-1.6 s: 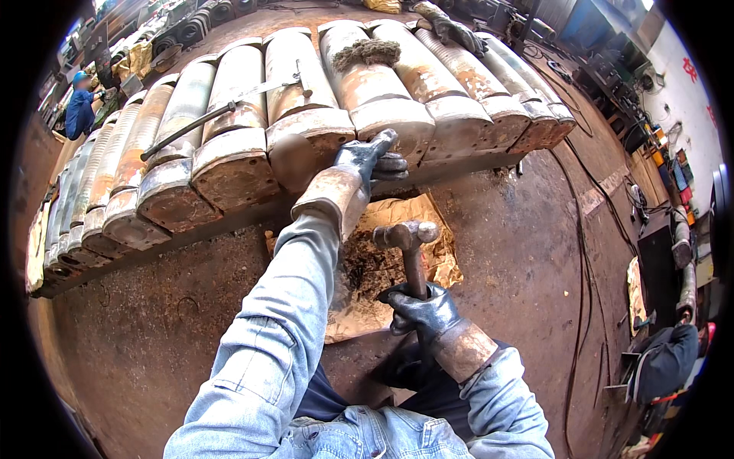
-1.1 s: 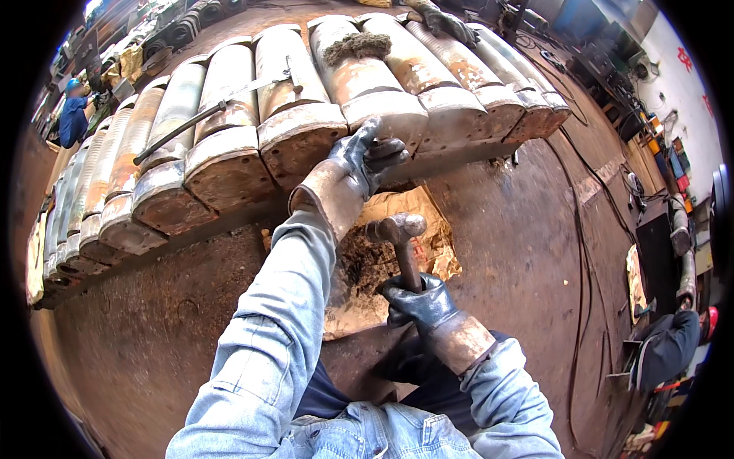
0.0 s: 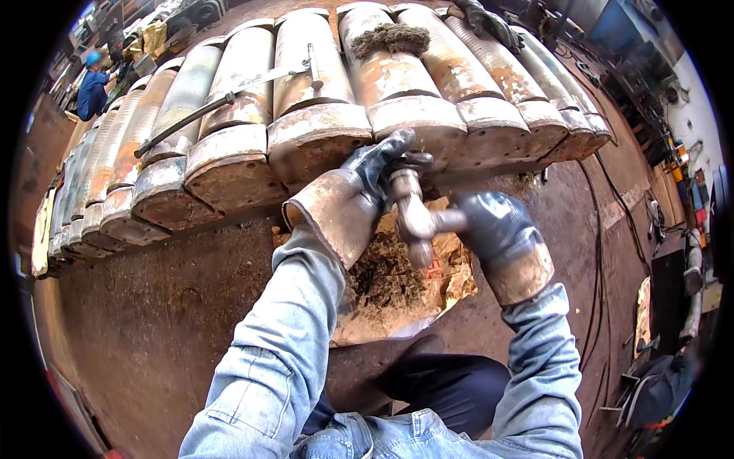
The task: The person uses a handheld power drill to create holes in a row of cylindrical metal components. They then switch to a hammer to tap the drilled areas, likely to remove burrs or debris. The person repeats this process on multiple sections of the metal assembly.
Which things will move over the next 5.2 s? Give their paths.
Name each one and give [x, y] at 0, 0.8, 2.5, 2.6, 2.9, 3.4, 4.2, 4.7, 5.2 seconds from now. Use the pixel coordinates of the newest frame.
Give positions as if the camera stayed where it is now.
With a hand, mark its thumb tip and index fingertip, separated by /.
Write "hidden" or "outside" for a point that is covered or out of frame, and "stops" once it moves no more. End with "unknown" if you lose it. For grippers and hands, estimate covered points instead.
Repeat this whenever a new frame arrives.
ball-peen hammer: [428, 220] [432, 205] [431, 204] [435, 217] [423, 201] [425, 253] [230, 128] [215, 116] [94, 192]
left hand: [414, 136]/[419, 147] [405, 136]/[437, 151] [382, 134]/[420, 139] [382, 135]/[422, 141] [380, 133]/[422, 143] [362, 218]/[364, 213] [138, 226]/[170, 205] [127, 229]/[156, 209] [158, 210]/[169, 189]
right hand: [446, 215]/[440, 196] [456, 207]/[453, 194] [456, 194]/[455, 186] [456, 198]/[455, 190] [453, 205]/[453, 202] [449, 255]/[451, 254] [239, 60]/[241, 48] [229, 58]/[233, 35] [135, 194]/[163, 149]

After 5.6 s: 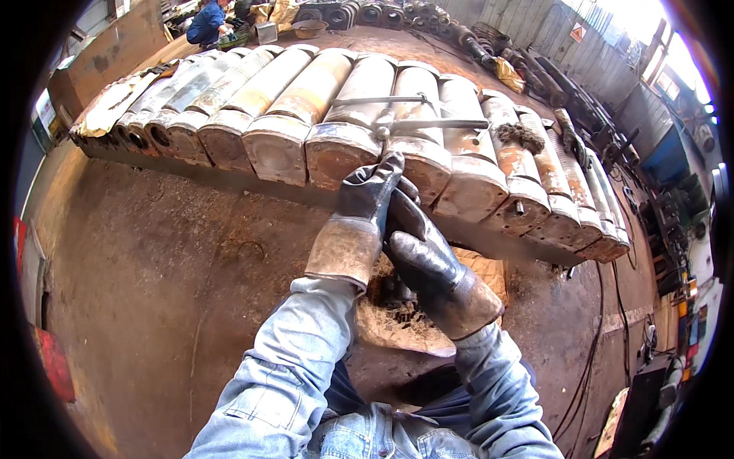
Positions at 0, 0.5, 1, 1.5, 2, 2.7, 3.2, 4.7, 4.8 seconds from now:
cordless impact drill: [397, 291] [397, 291] [397, 291] [397, 291] [405, 280] [429, 290] [526, 295] [511, 250] [510, 249]
left hand: [397, 154]/[407, 189] [321, 140]/[345, 140] [269, 130]/[307, 118] [300, 126]/[351, 106] [336, 123]/[387, 117] [361, 129]/[415, 128] [403, 138]/[458, 145] [418, 153]/[448, 162] [419, 153]/[448, 163]
right hand: [409, 245]/[380, 186] [382, 153]/[372, 134] [367, 117]/[376, 102] [437, 305]/[446, 295] [393, 298]/[410, 285] [407, 294]/[414, 292] [505, 279]/[509, 277] [497, 229]/[497, 230] [495, 229]/[494, 231]

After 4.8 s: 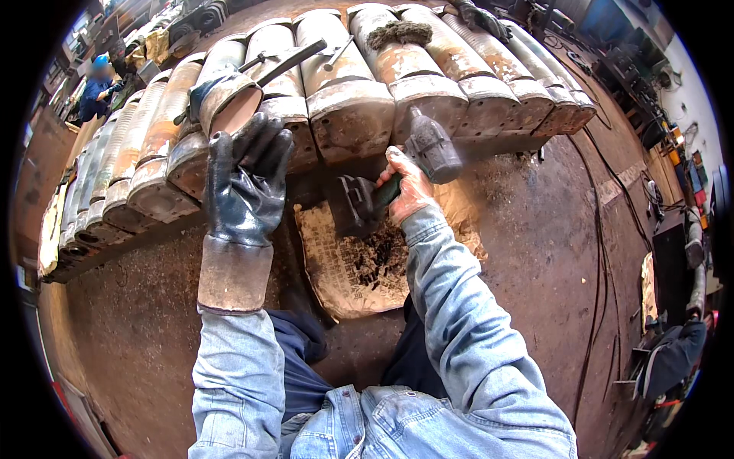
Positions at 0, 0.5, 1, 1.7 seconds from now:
cordless impact drill: [404, 171] [411, 171] [428, 176] [451, 261]
small metal socket: [414, 112] [417, 115] [423, 116] [411, 196]
left hand: [216, 137]/[260, 121] [224, 140]/[267, 128] [276, 131]/[317, 132] [402, 160]/[438, 170]
right hand: [391, 151]/[392, 154] [393, 156]/[394, 161] [409, 171]/[414, 159] [422, 276]/[418, 249]

